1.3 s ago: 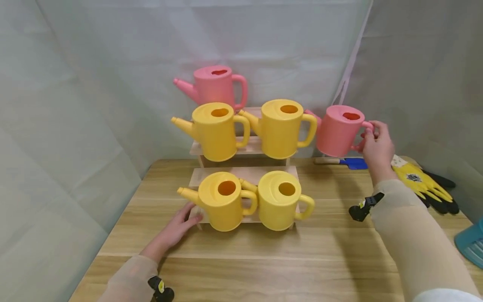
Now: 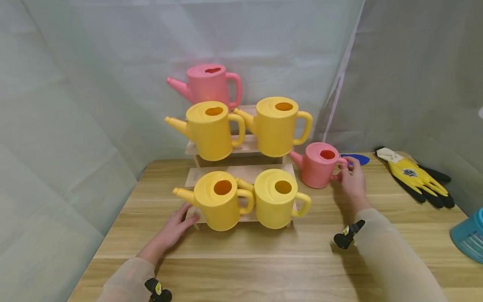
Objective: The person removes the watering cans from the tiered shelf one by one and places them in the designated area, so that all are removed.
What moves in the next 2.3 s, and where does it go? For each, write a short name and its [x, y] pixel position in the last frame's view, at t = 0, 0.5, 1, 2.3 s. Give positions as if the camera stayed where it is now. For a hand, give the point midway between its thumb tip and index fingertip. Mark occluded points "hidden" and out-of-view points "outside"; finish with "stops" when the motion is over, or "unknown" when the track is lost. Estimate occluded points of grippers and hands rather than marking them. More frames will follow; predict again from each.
right hand: [337, 160] [332, 160] [333, 160] [324, 101]

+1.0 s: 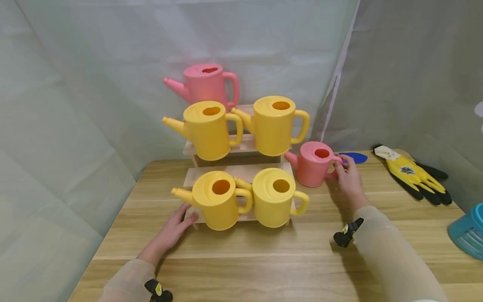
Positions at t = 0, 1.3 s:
right hand: [331, 159] [321, 100]

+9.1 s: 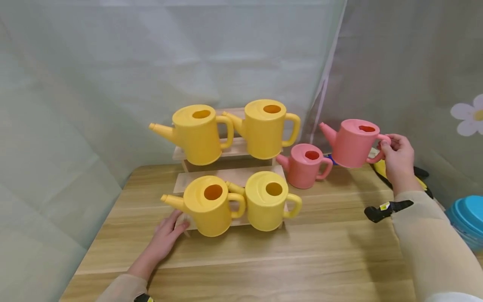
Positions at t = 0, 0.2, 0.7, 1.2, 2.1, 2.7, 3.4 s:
pink watering can: [355, 143] [356, 149] [351, 162] [349, 166] stops
right hand: [376, 137] [378, 144] [372, 156] [368, 161] [367, 159] [375, 142] [329, 121]

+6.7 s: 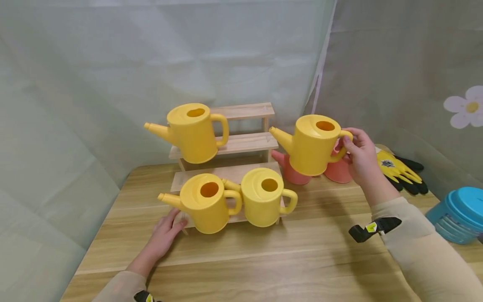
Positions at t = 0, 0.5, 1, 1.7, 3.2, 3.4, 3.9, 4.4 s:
yellow watering can: [313, 145] [322, 159] [322, 175] [318, 186] [313, 187] [311, 186] stops
right hand: [335, 132] [343, 148] [345, 165] [338, 178] [332, 187] [330, 188] [326, 189] [329, 185]

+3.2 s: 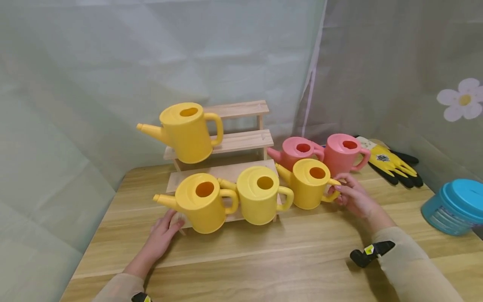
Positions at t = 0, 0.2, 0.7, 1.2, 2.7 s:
right hand: [328, 183] [326, 184] [323, 185] [325, 181] [206, 116]

